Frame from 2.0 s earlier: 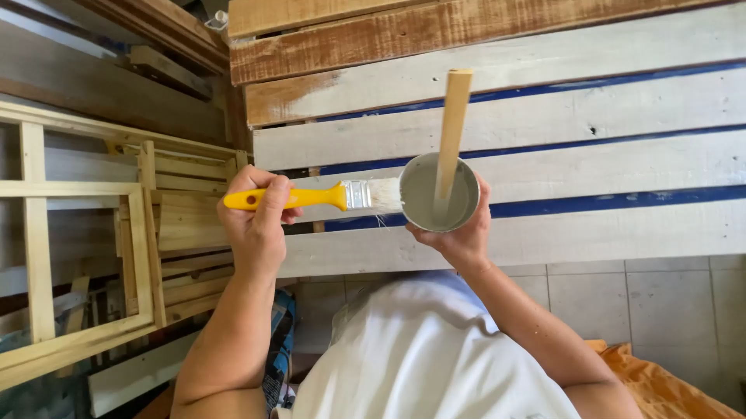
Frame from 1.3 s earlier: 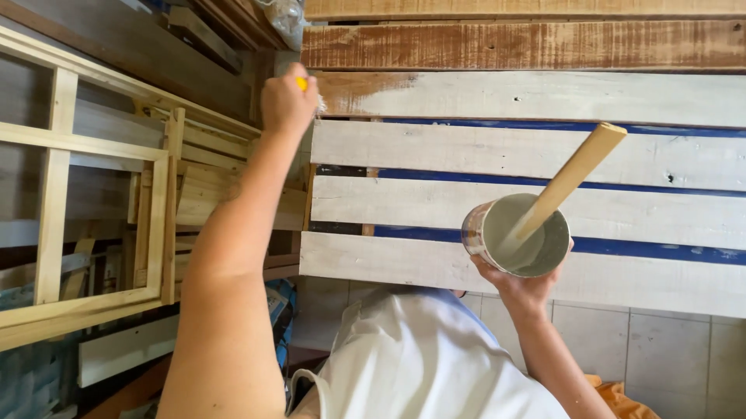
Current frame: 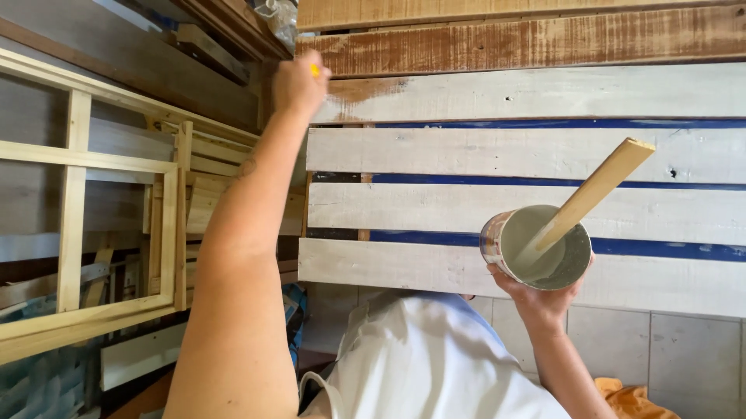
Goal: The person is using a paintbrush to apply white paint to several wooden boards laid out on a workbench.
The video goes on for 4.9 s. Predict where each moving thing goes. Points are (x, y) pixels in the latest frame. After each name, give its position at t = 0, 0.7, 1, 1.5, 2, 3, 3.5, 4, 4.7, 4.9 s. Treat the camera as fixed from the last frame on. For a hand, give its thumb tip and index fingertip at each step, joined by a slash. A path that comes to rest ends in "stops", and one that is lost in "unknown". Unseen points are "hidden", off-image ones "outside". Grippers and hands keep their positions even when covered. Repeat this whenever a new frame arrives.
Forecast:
yellow-handled paintbrush: (317, 74) (313, 75) (402, 72) (354, 67) (339, 76) (300, 100) (304, 91) (316, 79) (378, 73) (317, 81)
paint can with wooden stir stick: (537, 247) (551, 255) (554, 258) (561, 258) (566, 257) (567, 258) (566, 259) (570, 259) (575, 255) (579, 255)
left hand: (323, 70)/(321, 80) (318, 67)/(315, 72) (408, 74)/(408, 81) (355, 72)/(356, 75) (339, 79)/(338, 88) (300, 82)/(299, 88) (304, 73)/(300, 83) (318, 67)/(314, 76) (371, 60)/(370, 63) (315, 70)/(311, 71)
right hand: (588, 254)/(551, 230) (505, 275)/(589, 248) (511, 284)/(590, 255) (517, 276)/(598, 253) (520, 273)/(606, 253) (575, 286)/(597, 248) (547, 289)/(602, 254) (546, 286)/(608, 257) (568, 288)/(611, 250) (532, 278)/(628, 256)

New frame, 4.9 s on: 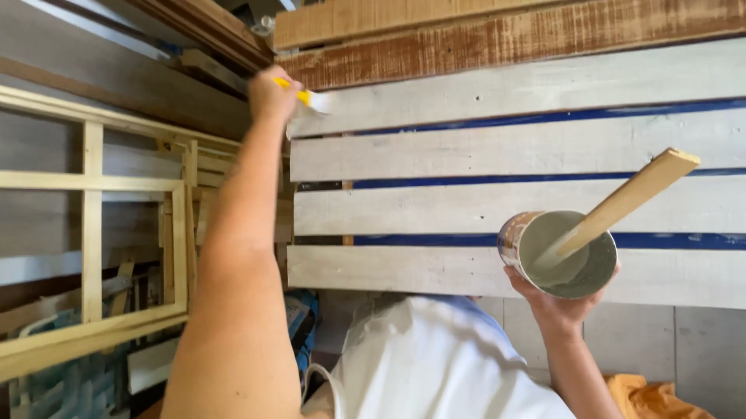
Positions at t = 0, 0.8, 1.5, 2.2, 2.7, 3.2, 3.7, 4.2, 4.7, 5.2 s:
yellow-handled paintbrush: (301, 94) (297, 100) (280, 117) (273, 99) (271, 81) (265, 97) (297, 104) (333, 107) (341, 78) hidden
paint can with wooden stir stick: (559, 253) (540, 249) (529, 243) (538, 245) (528, 241) (528, 242) (524, 236) (530, 241) (534, 244) (562, 267)
left hand: (298, 84)/(294, 85) (292, 96)/(295, 99) (279, 116)/(281, 119) (256, 86)/(254, 87) (266, 64)/(265, 72) (252, 72)/(252, 82) (306, 98)/(301, 105) (329, 105)/(331, 109) (346, 75)/(346, 82) (346, 77)/(351, 88)
right hand: (514, 278)/(610, 252) (499, 276)/(586, 245) (572, 252)/(544, 229) (584, 256)/(554, 232) (555, 261)/(557, 226) (507, 268)/(560, 226) (573, 243)/(540, 220) (577, 251)/(549, 229) (580, 255)/(556, 227) (517, 289)/(614, 268)

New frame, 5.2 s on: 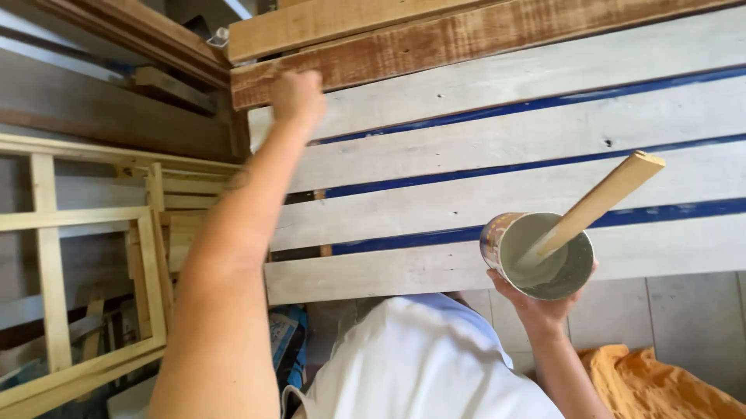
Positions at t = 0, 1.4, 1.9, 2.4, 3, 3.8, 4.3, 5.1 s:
yellow-handled paintbrush: hidden (329, 193) (341, 244) (209, 304) (222, 299) (177, 220) (189, 187) (207, 75)
paint can with wooden stir stick: (539, 254) (657, 263) (634, 238) (516, 226) (409, 249) (364, 272) (390, 298) (352, 259)
left hand: (305, 87)/(311, 97) (331, 186)/(335, 191) (332, 245)/(335, 244) (182, 315)/(185, 315) (213, 301)/(212, 303) (167, 222)/(173, 224) (174, 186)/(182, 186) (183, 66)/(190, 68)
right hand: (499, 280)/(586, 249) (594, 283)/(718, 273) (579, 269)/(670, 244) (493, 253)/(515, 202) (380, 268)/(405, 234) (344, 286)/(378, 266) (359, 302)/(410, 297) (322, 252)/(375, 277)

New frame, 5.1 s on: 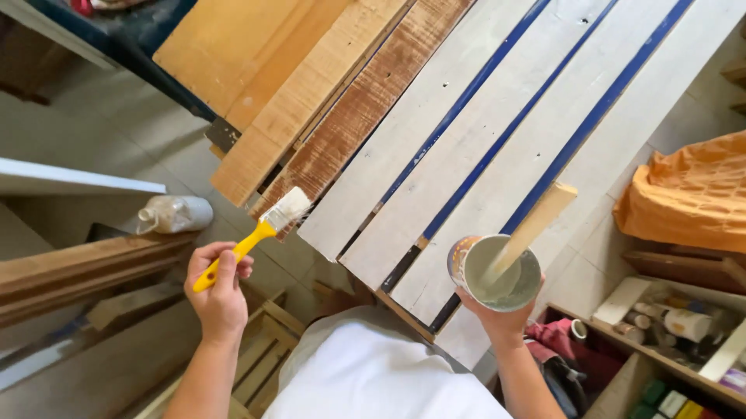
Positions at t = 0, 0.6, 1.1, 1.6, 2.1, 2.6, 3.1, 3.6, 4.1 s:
yellow-handled paintbrush: (253, 237) (121, 76) outside outside outside outside outside outside outside
paint can with wooden stir stick: (495, 272) (409, 254) (367, 233) (261, 171) (259, 175) (174, 114) (153, 104) outside outside
left hand: (229, 248)/(232, 245) (84, 112)/(68, 89) unknown
right hand: (463, 292)/(531, 266) (370, 252)/(431, 246) (328, 238)/(389, 239) (239, 201)/(292, 212) (221, 168)/(268, 184) (164, 94)/(194, 129) (150, 76)/(168, 124) outside/(232, 12) outside

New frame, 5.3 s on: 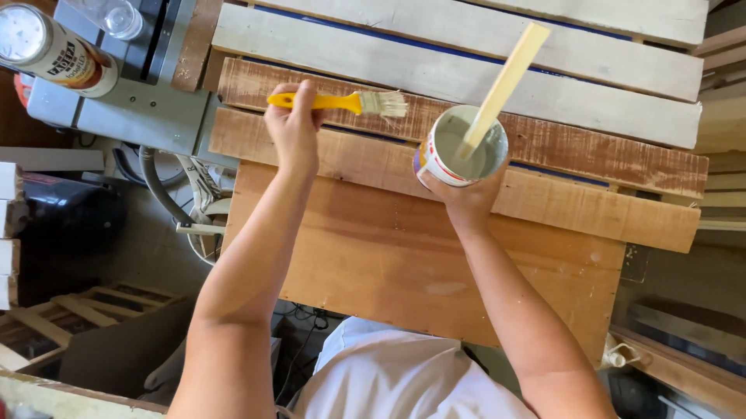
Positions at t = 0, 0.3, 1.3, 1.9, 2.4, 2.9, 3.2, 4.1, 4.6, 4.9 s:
yellow-handled paintbrush: (340, 102) (320, 101) (400, 82) (358, 64) (320, 74) (413, 91) (398, 81) (449, 122) (447, 170) (547, 271)
paint can with wooden stir stick: (462, 148) (498, 196) (564, 263) (571, 274) (578, 283) (584, 287) (582, 291) (583, 296) (538, 268) (526, 261)
left hand: (311, 83)/(314, 93) (305, 75)/(302, 89) (404, 84)/(396, 83) (361, 65)/(359, 60) (331, 49)/(326, 55) (410, 75)/(407, 72) (405, 85)/(400, 80) (444, 103)/(437, 106) (439, 146)/(437, 148) (561, 275)/(550, 267)
right hand: (421, 177)/(488, 140) (459, 215)/(519, 181) (527, 276)/(591, 253) (536, 285)/(601, 264) (542, 296)/(613, 271) (549, 301)/(610, 276) (543, 303)/(612, 283) (546, 308)/(610, 288) (508, 286)/(573, 260) (487, 284)/(552, 250)

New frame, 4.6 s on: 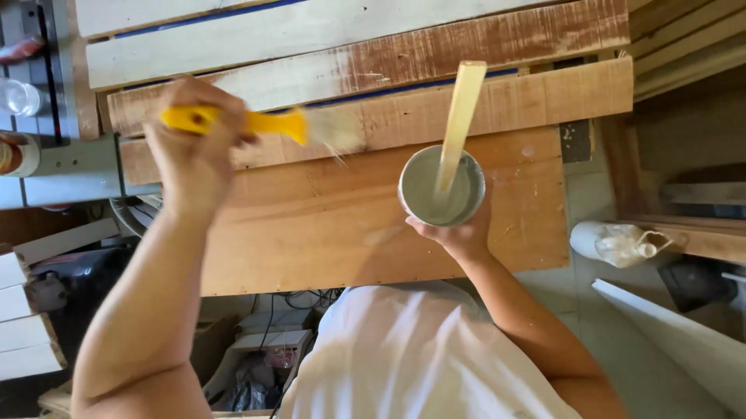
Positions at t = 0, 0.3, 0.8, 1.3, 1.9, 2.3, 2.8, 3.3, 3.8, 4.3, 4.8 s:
yellow-handled paintbrush: (268, 123) (393, 186) (271, 115) (144, 92) (192, 95) (149, 114) (243, 59) (184, 69) (126, 78) (222, 63) (244, 57)
paint can with wooden stir stick: (442, 186) (414, 183) (358, 138) (277, 75) (334, 124) (373, 132) (385, 137) (393, 145) (393, 153) (404, 155) (400, 154)
left hand: (243, 103)/(241, 105) (405, 185)/(397, 182) (238, 86)/(238, 99) (93, 81)/(99, 105) (182, 96)/(184, 90) (132, 99)/(131, 99) (239, 49)/(236, 52) (195, 61)/(198, 59) (145, 73)/(135, 72) (224, 52)/(219, 53) (241, 49)/(237, 55)
right hand: (422, 214)/(470, 166) (388, 219)/(431, 164) (318, 186)/(363, 111) (263, 117)/(292, 47) (315, 159)/(346, 99) (352, 169)/(379, 118) (362, 175)/(394, 122) (368, 181)/(407, 125) (367, 186)/(410, 129) (373, 187)/(419, 131) (373, 187)/(417, 132)

